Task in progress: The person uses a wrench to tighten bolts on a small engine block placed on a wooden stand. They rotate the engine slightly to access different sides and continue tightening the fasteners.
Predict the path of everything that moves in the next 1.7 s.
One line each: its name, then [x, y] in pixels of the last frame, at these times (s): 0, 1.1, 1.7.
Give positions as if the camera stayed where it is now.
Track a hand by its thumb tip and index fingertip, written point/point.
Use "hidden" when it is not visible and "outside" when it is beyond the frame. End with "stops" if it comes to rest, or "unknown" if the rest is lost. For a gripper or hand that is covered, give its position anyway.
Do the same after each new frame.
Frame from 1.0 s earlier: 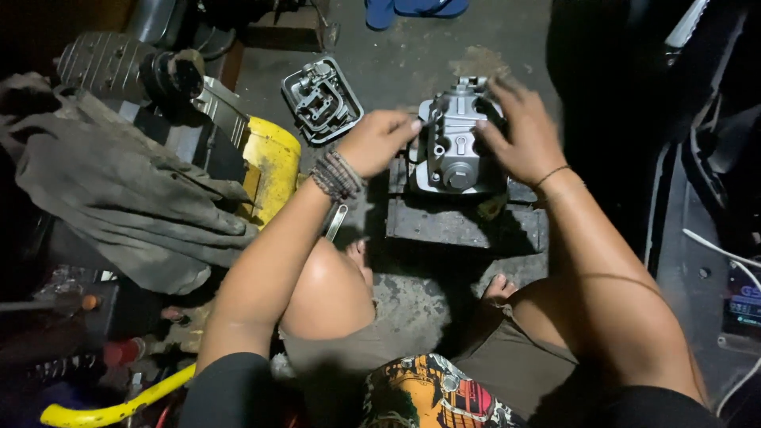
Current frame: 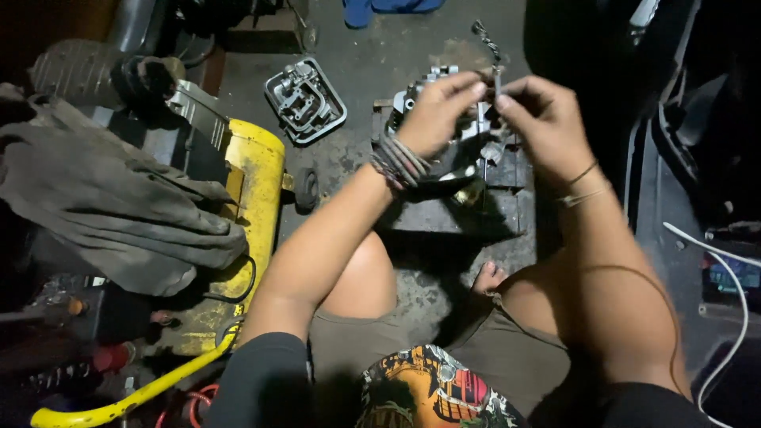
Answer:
dark metal timing chain: [492, 62] [525, 153] [530, 145]
left hand: [479, 90]/[491, 82] [432, 109]/[432, 78] [441, 122]/[439, 79]
right hand: [500, 105]/[498, 103] [536, 164]/[543, 157] [536, 151]/[569, 146]

